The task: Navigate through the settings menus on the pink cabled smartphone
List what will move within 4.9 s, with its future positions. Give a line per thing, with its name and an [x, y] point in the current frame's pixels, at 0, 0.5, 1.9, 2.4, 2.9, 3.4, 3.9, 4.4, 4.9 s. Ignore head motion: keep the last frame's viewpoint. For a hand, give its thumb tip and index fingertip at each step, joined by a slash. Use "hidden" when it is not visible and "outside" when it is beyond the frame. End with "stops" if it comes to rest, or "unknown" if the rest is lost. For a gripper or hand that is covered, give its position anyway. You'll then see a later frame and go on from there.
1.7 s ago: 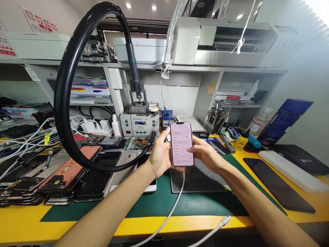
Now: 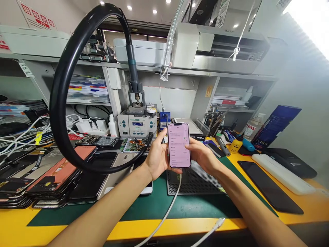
right hand: [184, 146]/[175, 140] [182, 150]/[174, 141] [185, 141]/[176, 139] [186, 138]/[176, 140] [184, 146]/[175, 140] [185, 139]/[174, 142] [182, 148]/[175, 140] [181, 149]/[176, 140] [183, 143]/[176, 141]

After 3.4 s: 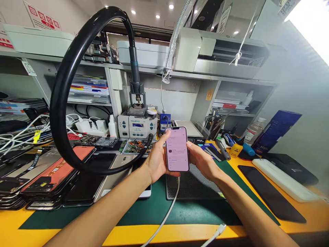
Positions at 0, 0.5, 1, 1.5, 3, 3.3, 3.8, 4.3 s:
left hand: [169, 131]/[185, 149] [168, 131]/[187, 148] [167, 132]/[189, 147] [170, 133]/[189, 145] [167, 136]/[183, 146] [165, 136]/[182, 144] [170, 140]/[189, 148] [171, 141]/[189, 150]
right hand: [186, 141]/[175, 144] [182, 151]/[175, 143] [182, 151]/[176, 142] [183, 146]/[177, 144] [184, 142]/[172, 141] [181, 148]/[171, 143] [183, 156]/[174, 148] [182, 157]/[174, 149]

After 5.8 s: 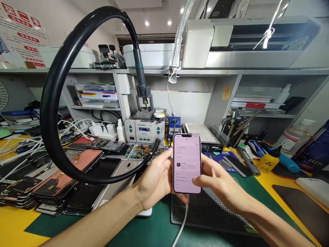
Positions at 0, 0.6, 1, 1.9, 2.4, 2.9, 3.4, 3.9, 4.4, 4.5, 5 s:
left hand: [174, 148]/[199, 161] [174, 147]/[198, 160] [174, 148]/[199, 159] [174, 149]/[197, 160] [174, 149]/[197, 159] [169, 143]/[196, 162] [170, 143]/[195, 165] [170, 142]/[196, 165] [167, 141]/[196, 164] [166, 141]/[196, 162] [167, 144]/[198, 162]
right hand: [192, 180]/[180, 159] [190, 163]/[181, 157] [193, 156]/[181, 155] [193, 184]/[182, 160] [192, 183]/[181, 159] [189, 185]/[180, 159] [184, 186]/[178, 157] [185, 186]/[179, 159] [188, 182]/[180, 159] [190, 179]/[182, 159] [192, 179]/[183, 160]

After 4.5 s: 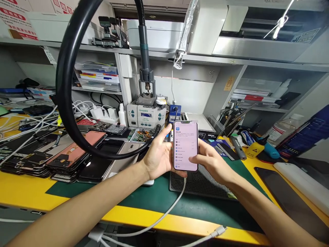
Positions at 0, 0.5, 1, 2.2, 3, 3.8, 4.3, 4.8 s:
left hand: [170, 126]/[194, 145] [170, 128]/[197, 145] [171, 128]/[198, 144] [173, 130]/[199, 145] [173, 130]/[198, 146] [175, 132]/[197, 143] [182, 140]/[194, 142] [177, 134]/[197, 142]
right hand: [189, 158]/[182, 142] [190, 158]/[183, 142] [189, 152]/[183, 142] [199, 134]/[183, 136] [188, 155]/[183, 145] [189, 156]/[183, 145] [192, 155]/[184, 143] [197, 139]/[183, 140]

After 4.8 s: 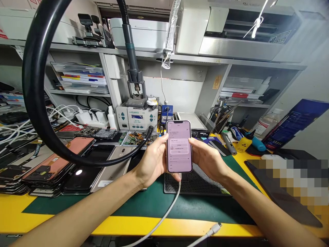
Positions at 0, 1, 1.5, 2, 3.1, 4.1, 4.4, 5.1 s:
right hand: [188, 138]/[175, 140] [185, 154]/[177, 144] [185, 154]/[177, 145] [184, 154]/[176, 145] [183, 154]/[175, 144] [184, 150]/[176, 143] [184, 148]/[176, 143] [184, 155]/[176, 144]

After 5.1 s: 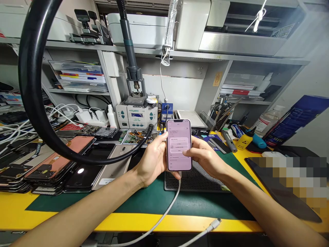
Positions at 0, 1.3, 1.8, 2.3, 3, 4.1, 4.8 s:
right hand: [185, 153]/[176, 142] [187, 153]/[176, 141] [185, 153]/[176, 141] [184, 159]/[175, 143] [183, 141]/[174, 139] [182, 139]/[173, 140] [185, 136]/[174, 140]

